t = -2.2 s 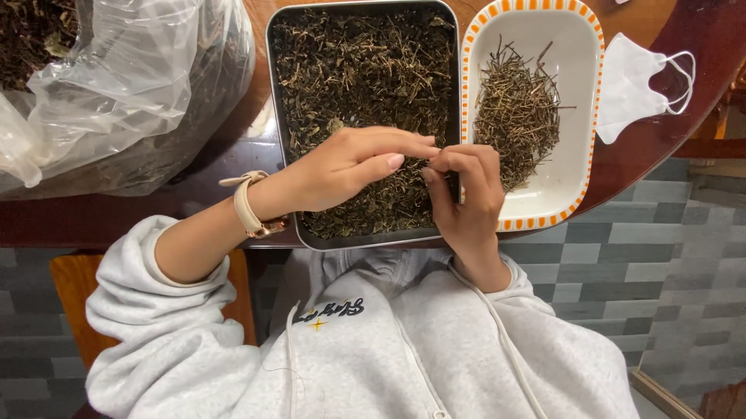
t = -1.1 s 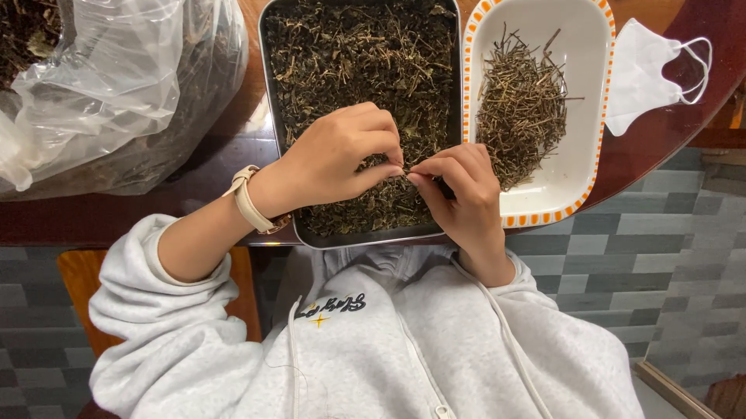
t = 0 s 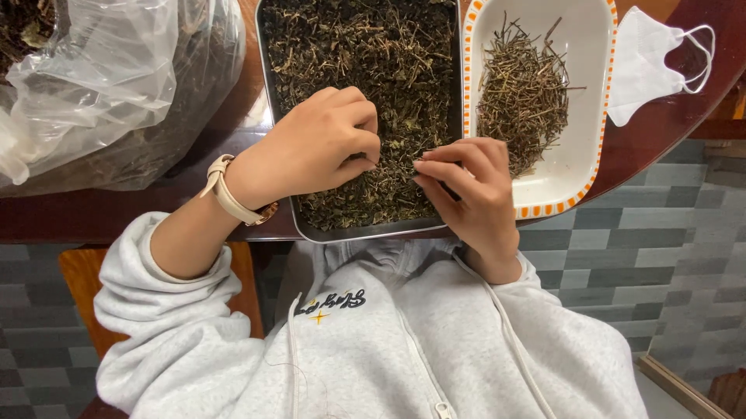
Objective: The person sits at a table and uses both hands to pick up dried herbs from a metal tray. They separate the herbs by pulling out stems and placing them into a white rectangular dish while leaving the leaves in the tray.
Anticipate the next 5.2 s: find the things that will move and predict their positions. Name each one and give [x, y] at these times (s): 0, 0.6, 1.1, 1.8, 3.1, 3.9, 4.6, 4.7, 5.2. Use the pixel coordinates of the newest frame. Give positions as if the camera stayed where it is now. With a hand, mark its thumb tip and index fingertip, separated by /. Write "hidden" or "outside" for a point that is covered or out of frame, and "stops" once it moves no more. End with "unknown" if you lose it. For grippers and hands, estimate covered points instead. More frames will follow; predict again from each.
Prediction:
thin dried herb stem: hidden [392, 169] [390, 166] [405, 174] [413, 174] [410, 171] [517, 136] hidden hidden
left hand: [372, 164]/[361, 163] [394, 161]/[386, 158] [395, 147]/[391, 147] [400, 130]/[400, 135] [407, 171]/[408, 170] [404, 165]/[402, 167] [373, 138]/[370, 130] [367, 157]/[364, 140] [379, 141]/[364, 140]
right hand: [414, 171]/[416, 166] [393, 173]/[398, 176] [391, 179]/[392, 175] [409, 174]/[408, 177] [409, 176]/[417, 180] [407, 170]/[413, 171] [528, 135]/[519, 136] [523, 132]/[522, 117] [441, 168]/[445, 154]

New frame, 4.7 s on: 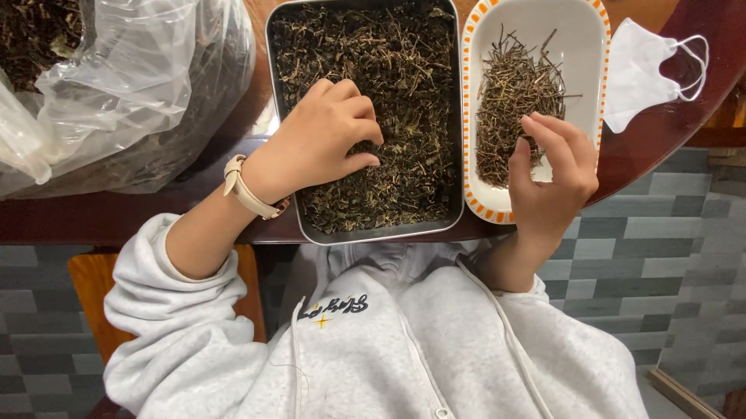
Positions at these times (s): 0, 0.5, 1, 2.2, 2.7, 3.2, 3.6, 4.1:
thin dried herb stem: hidden hidden hidden hidden [402, 168] [420, 158] [418, 167] [413, 170]
left hand: [374, 160]/[371, 143] [386, 144]/[372, 143] [384, 117]/[364, 116] [386, 121]/[366, 123] [394, 131]/[379, 130] [411, 161]/[409, 162] [414, 170]/[416, 170] [406, 171]/[402, 177]
right hand: [525, 135]/[524, 120] [446, 168]/[450, 154] [375, 187]/[361, 173] [375, 182]/[379, 171] [401, 168]/[406, 169] [423, 161]/[431, 148] [417, 162]/[423, 163] [419, 165]/[421, 165]

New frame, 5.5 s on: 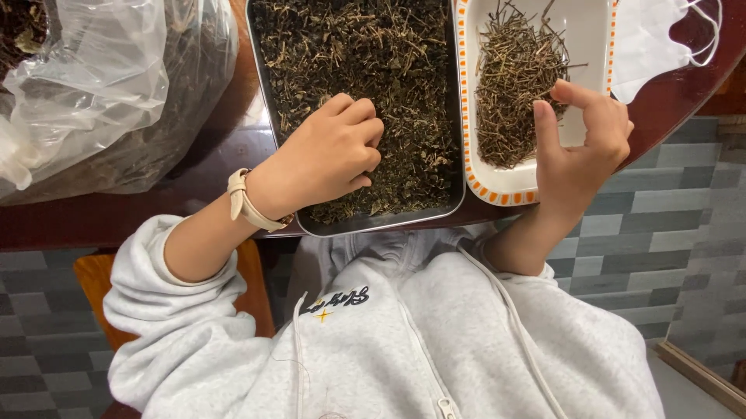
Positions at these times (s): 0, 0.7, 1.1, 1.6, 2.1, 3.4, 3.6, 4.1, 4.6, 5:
thin dried herb stem: hidden hidden [395, 181] [399, 188] [398, 190] [401, 182] [398, 188] [485, 139] hidden hidden
left hand: [369, 180]/[357, 167] [387, 180]/[382, 176] [393, 181]/[388, 177] [395, 188]/[395, 185] [393, 189]/[390, 190] [395, 180]/[394, 182] [391, 188]/[391, 190] [384, 129]/[378, 114] [368, 119]/[373, 134] [352, 83]/[352, 107]
right hand: [541, 95]/[554, 91] [412, 177]/[414, 180] [404, 173]/[403, 189] [405, 185]/[407, 194] [406, 185]/[406, 195] [402, 190]/[401, 175] [396, 189]/[400, 183] [488, 127]/[497, 134] [481, 130]/[489, 120] [422, 155]/[423, 144]

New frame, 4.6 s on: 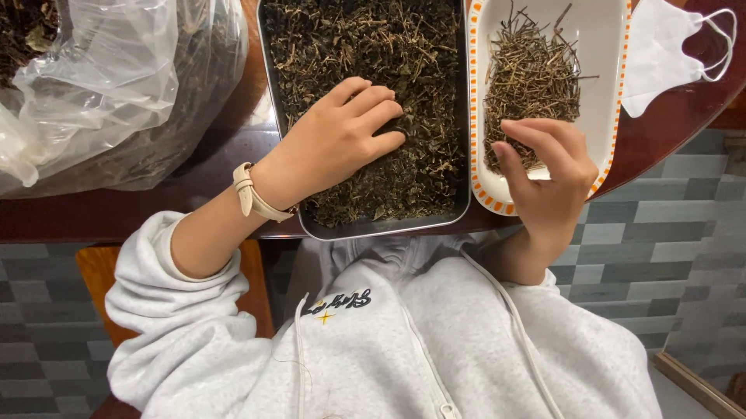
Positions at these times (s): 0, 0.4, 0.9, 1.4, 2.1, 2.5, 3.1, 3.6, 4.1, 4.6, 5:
left hand: [382, 120]/[387, 136] [368, 84]/[367, 109] [380, 95]/[381, 107] [386, 116]/[376, 137] [388, 137]/[382, 141] [381, 161]/[376, 157] [372, 143]/[361, 148] [379, 129]/[370, 142] [382, 123]/[378, 131] [384, 149]/[381, 149] [389, 159]/[391, 156]
right hand: [498, 136]/[506, 127] [436, 160]/[438, 148] [410, 141]/[411, 143] [437, 133]/[436, 135] [423, 145]/[424, 143] [415, 157]/[410, 157] [406, 143]/[409, 152] [414, 141]/[411, 159] [404, 145]/[407, 152] [420, 145]/[422, 143] [408, 147]/[403, 153]

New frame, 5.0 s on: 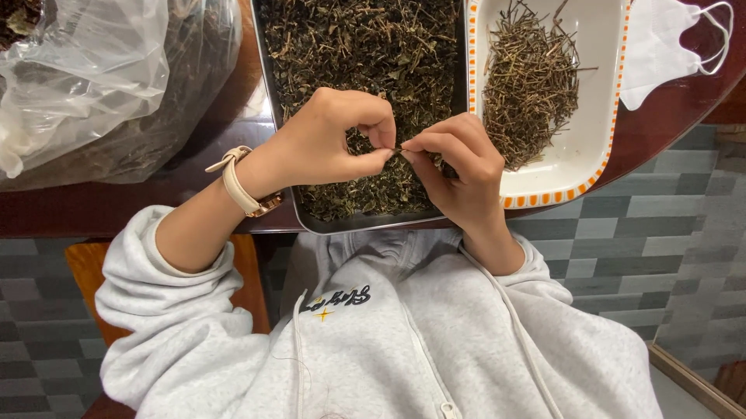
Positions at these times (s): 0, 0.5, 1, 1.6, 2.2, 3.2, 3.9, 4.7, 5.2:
thin dried herb stem: [397, 150] [551, 99] hidden hidden hidden hidden hidden hidden hidden
dried herb sprig: hidden hidden hidden hidden [389, 151] [404, 139] [393, 160] [400, 135] [427, 146]
left hand: [389, 152]/[391, 149] [373, 128]/[365, 120] [393, 122]/[401, 100] [383, 178]/[395, 159] [385, 130]/[377, 135] [358, 158]/[358, 164] [375, 135]/[361, 145] [407, 115]/[384, 120] [425, 148]/[424, 145]
right hand: [408, 139]/[404, 145] [557, 102]/[553, 95] [512, 117]/[526, 92] [483, 130]/[499, 105] [402, 168]/[399, 161] [411, 140]/[410, 140] [402, 152]/[404, 162] [395, 146]/[403, 159] [410, 159]/[420, 155]

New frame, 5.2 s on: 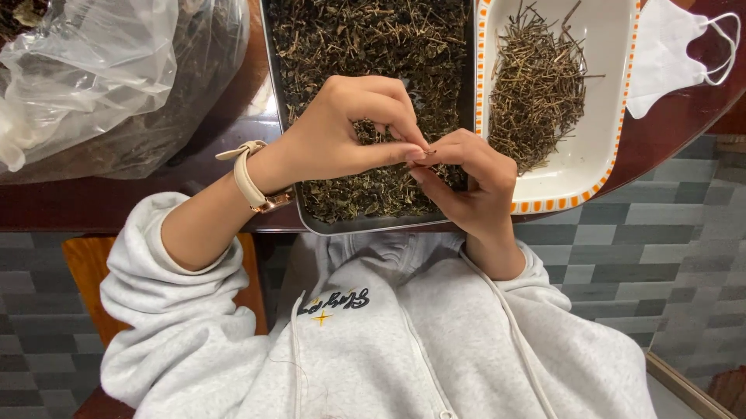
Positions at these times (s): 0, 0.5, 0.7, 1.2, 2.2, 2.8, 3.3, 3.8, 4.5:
dried herb sprig: [428, 152] [421, 163] [419, 157] [411, 152] hidden hidden hidden hidden hidden
left hand: [426, 155]/[425, 151] [418, 163]/[417, 160] [414, 149]/[406, 152] [409, 152]/[401, 151] [413, 80]/[421, 1] [381, 132]/[408, 108] [366, 157]/[350, 140] [358, 112]/[355, 107] [372, 105]/[374, 95]
right hand: [410, 165]/[421, 161] [417, 167]/[448, 164] [411, 165]/[434, 159] [408, 154]/[415, 155] [541, 128]/[550, 114] [490, 181]/[500, 174] [406, 180]/[401, 182] [437, 124]/[438, 122] [364, 156]/[363, 138]

